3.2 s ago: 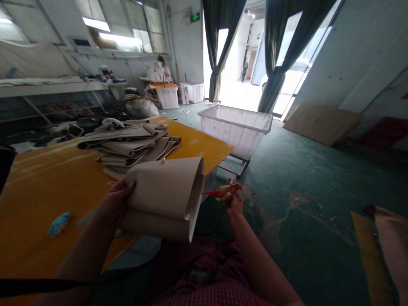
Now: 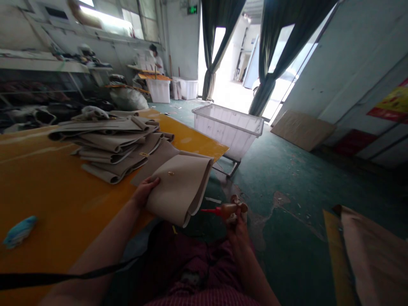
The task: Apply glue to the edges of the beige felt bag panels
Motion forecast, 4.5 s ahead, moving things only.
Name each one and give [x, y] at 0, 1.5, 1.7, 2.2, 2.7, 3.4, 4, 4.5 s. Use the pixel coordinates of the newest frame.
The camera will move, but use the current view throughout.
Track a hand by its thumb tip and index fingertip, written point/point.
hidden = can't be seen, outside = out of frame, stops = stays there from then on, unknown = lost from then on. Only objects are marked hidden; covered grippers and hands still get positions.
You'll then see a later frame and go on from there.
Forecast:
glue bottle with red nozzle: [228, 211] [223, 219] [219, 220] [219, 219] [220, 220] [222, 225] [222, 218] [226, 201]
right hand: [237, 207]/[238, 204] [233, 215]/[232, 214] [229, 216]/[230, 215] [231, 215]/[229, 212] [232, 217]/[231, 213] [234, 222]/[236, 220] [233, 216]/[236, 215] [235, 197]/[238, 198]

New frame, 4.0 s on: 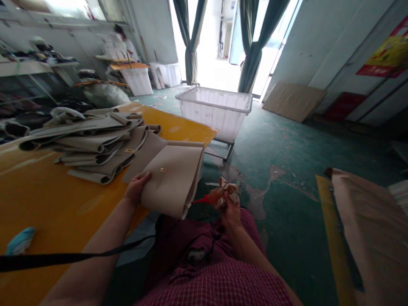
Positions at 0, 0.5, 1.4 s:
glue bottle with red nozzle: [217, 196] [219, 180] [214, 200]
right hand: [225, 192]/[230, 192] [226, 175]/[231, 176] [224, 194]/[225, 188]

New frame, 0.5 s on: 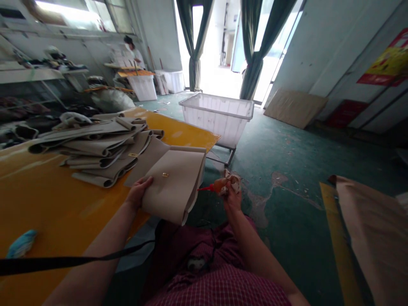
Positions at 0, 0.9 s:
glue bottle with red nozzle: [221, 186] [215, 206]
right hand: [228, 181]/[232, 182] [225, 200]/[227, 195]

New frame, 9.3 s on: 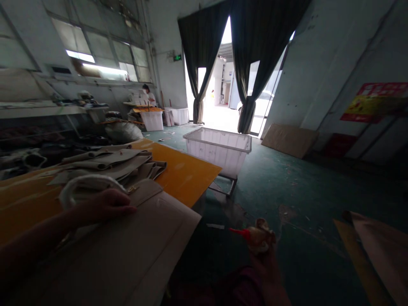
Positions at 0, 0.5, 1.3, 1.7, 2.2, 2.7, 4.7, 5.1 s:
glue bottle with red nozzle: hidden hidden [221, 189] [218, 186] [219, 192] [219, 198] [222, 204] [221, 221]
beige felt bag with white handle: [127, 247] [160, 237] [166, 221] stops
left hand: [139, 211]/[117, 212] [167, 206]/[155, 209] [169, 196]/[158, 196] stops

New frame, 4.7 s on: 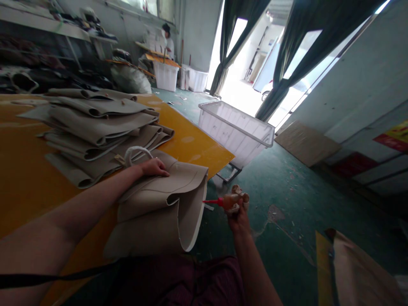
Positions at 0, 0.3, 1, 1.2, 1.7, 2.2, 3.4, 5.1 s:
glue bottle with red nozzle: [231, 202] [228, 225] [240, 244] [248, 247] [253, 240] [233, 221] [226, 206] [225, 238]
beige felt bag with white handle: [163, 206] [163, 203] [161, 209] [167, 209] [161, 201] [157, 193] [157, 193] [142, 192]
left hand: [169, 176]/[157, 173] [169, 176]/[157, 173] [162, 180]/[158, 176] [161, 180]/[165, 172] unknown
right hand: [240, 198]/[239, 194] [240, 220]/[240, 214] [254, 244]/[249, 234] [267, 248]/[259, 237] [270, 238]/[261, 234] [246, 219]/[242, 217] [236, 203]/[236, 206] [240, 235]/[235, 231]

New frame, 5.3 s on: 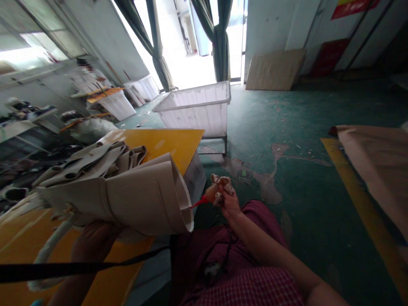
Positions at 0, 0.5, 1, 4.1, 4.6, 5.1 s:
glue bottle with red nozzle: [212, 192] [214, 192] [214, 198] [226, 200] [228, 194] [203, 176]
beige felt bag with white handle: [131, 200] [130, 201] [132, 202] hidden [112, 213] [106, 219]
right hand: [219, 185]/[224, 184] [223, 185]/[225, 181] [220, 192]/[225, 187] [236, 188]/[234, 184] [237, 186]/[231, 184] [208, 168]/[210, 165]

